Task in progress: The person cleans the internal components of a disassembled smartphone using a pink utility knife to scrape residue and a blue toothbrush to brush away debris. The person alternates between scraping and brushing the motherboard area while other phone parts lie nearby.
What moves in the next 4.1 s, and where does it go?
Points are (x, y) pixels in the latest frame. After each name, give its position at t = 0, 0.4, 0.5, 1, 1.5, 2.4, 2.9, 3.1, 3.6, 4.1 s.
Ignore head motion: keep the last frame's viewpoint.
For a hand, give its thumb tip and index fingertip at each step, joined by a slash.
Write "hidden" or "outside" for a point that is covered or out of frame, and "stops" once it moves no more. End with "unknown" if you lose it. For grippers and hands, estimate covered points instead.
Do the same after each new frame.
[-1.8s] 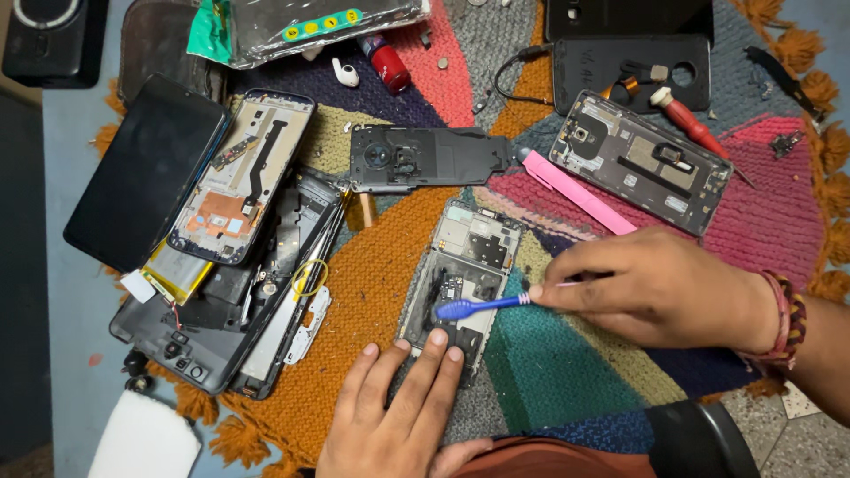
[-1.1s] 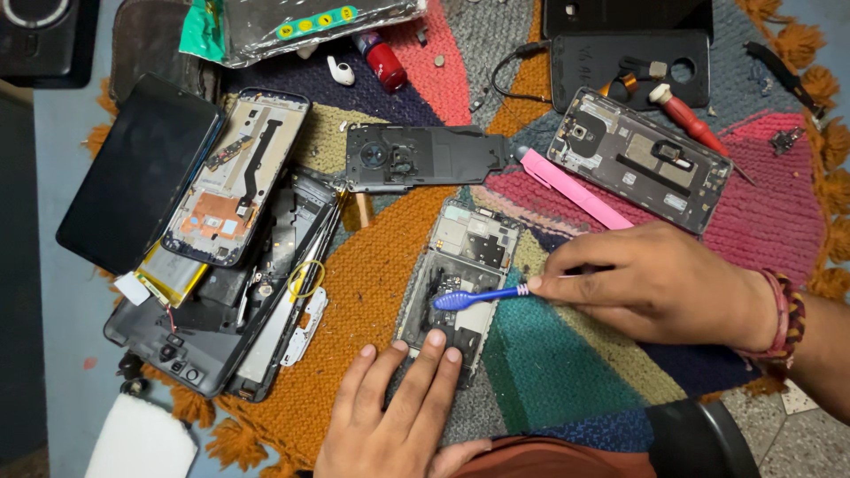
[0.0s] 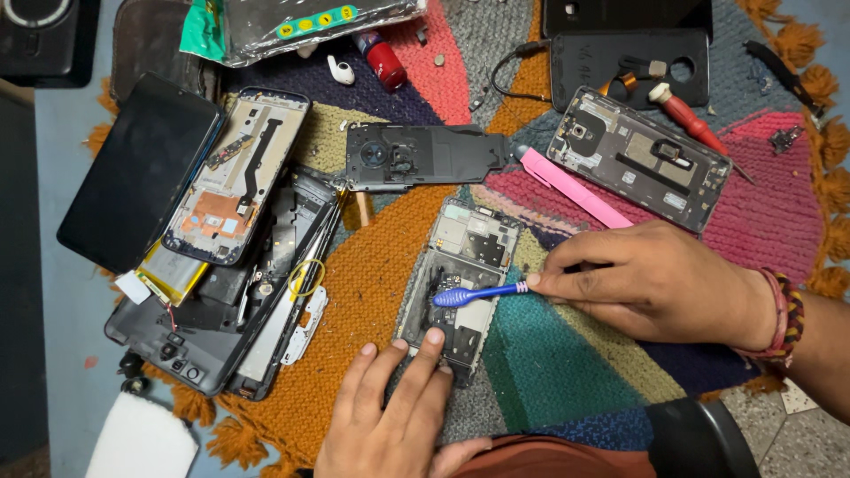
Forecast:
left hand: (484, 445)/(438, 370) (491, 444)/(432, 368) (487, 436)/(431, 368) (476, 421)/(434, 362) (474, 420)/(437, 356) stops

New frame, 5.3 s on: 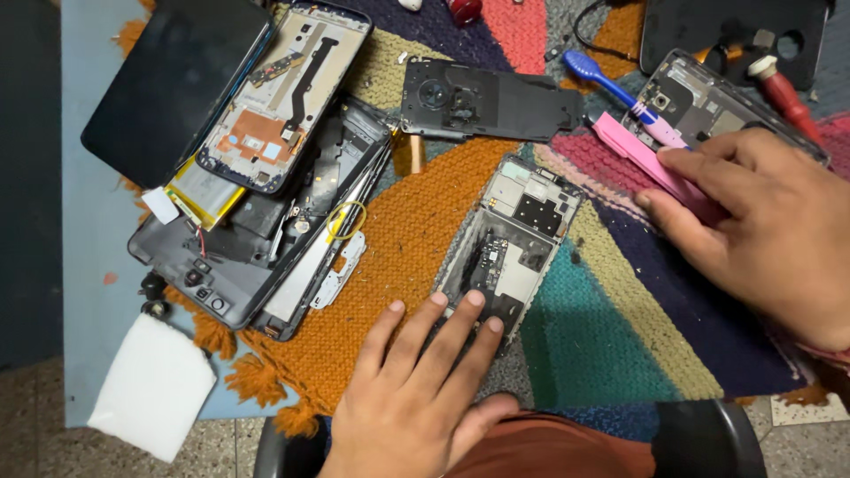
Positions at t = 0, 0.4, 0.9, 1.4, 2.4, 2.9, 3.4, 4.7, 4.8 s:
pink utility knife: (657, 169) (671, 182) (733, 189) (702, 289) (668, 315) (662, 322) (661, 326) (670, 316) (671, 316)
left hand: (510, 405)/(491, 326) (511, 410)/(491, 327) (515, 415)/(494, 325) (521, 422)/(491, 326) stops
right hand: (650, 199)/(673, 158) (670, 201)/(690, 177) (701, 223)/(725, 191) (648, 316)/(650, 296) (613, 330)/(618, 311) (612, 335)/(609, 316) (608, 339)/(605, 321) (594, 319)/(599, 295) (596, 317)/(600, 295)

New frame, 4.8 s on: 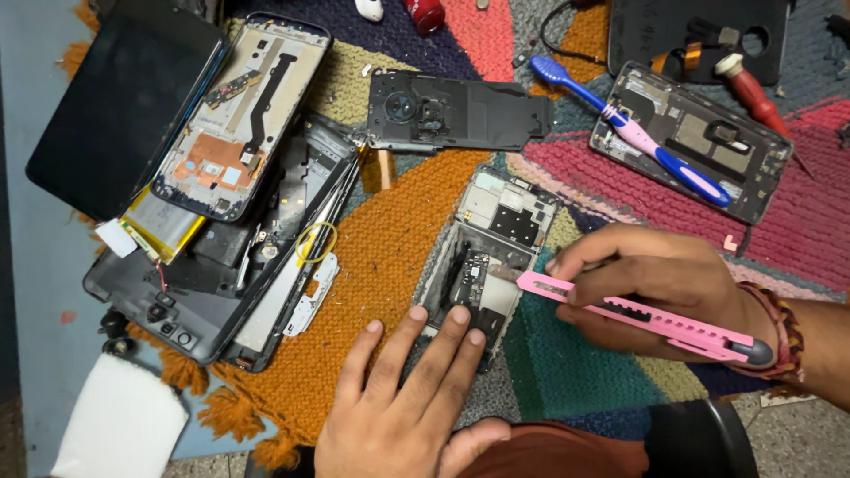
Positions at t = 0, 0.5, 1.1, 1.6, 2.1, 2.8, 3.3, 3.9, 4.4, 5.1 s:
pink utility knife: (641, 316) (635, 315) (636, 316) (635, 319) (633, 316) (638, 309) (635, 311) (633, 316) (730, 271) (646, 197)
right hand: (571, 319)/(573, 297) (577, 324)/(571, 296) (570, 321)/(573, 302) (574, 323)/(568, 302) (574, 320)/(573, 300) (577, 320)/(580, 297) (573, 319)/(576, 294) (571, 325)/(572, 299) (664, 260)/(655, 276) (606, 220)/(631, 158)

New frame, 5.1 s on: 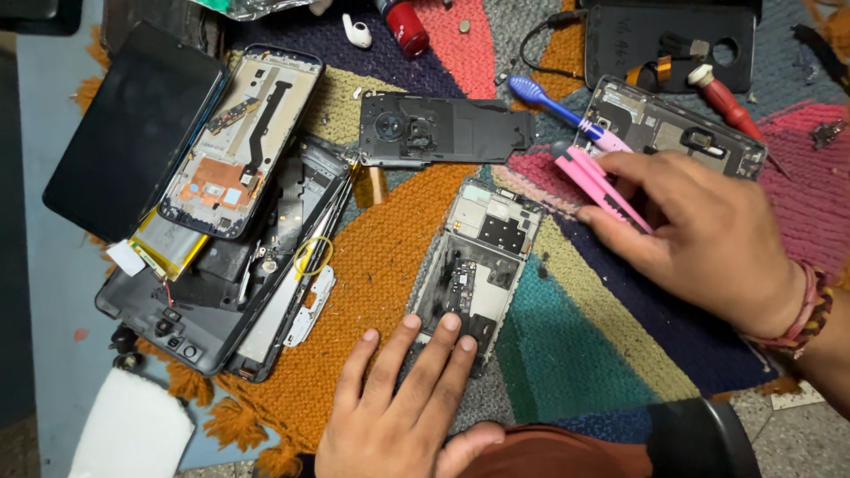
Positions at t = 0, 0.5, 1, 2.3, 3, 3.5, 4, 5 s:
blue and pink toothbrush: (606, 138) (607, 130) (608, 133) (563, 260) (572, 294) (556, 276) (554, 281) (553, 283)
right hand: (589, 223)/(608, 164) (613, 185)/(621, 157) (616, 181)/(624, 162) (604, 284)/(560, 243) (594, 320)/(565, 275) (587, 311)/(549, 288) stops

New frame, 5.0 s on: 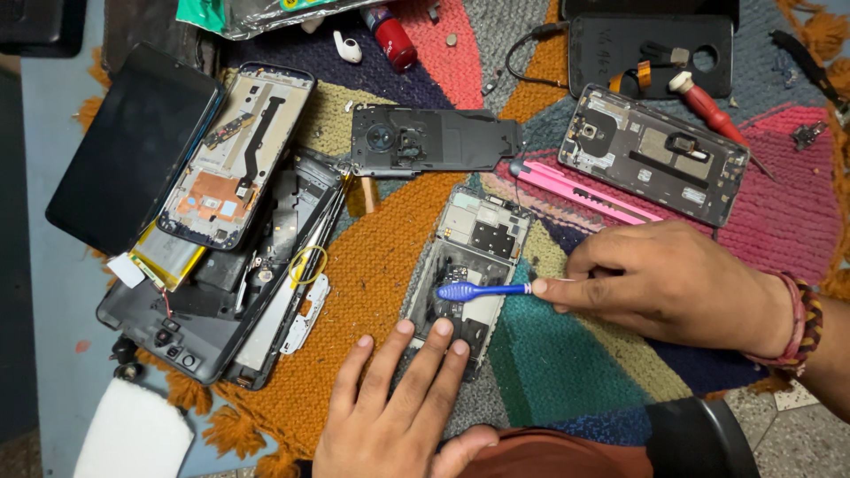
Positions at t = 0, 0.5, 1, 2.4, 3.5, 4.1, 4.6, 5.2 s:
blue and pink toothbrush: (542, 287) (546, 283) (543, 285) (542, 284) (545, 281) (544, 286) (547, 268) (546, 271)

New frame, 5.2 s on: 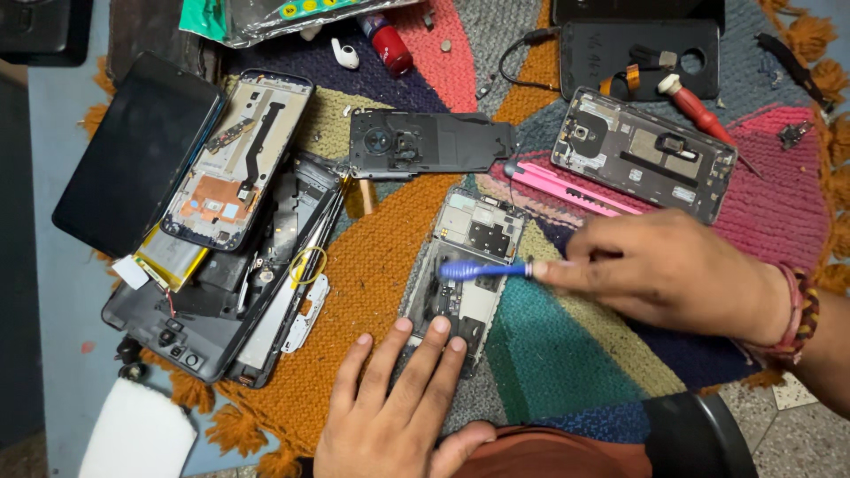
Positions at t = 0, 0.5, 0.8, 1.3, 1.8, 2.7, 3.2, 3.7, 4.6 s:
blue and pink toothbrush: (542, 268) (541, 277) (540, 272) (540, 287) (539, 289) (540, 274) stops

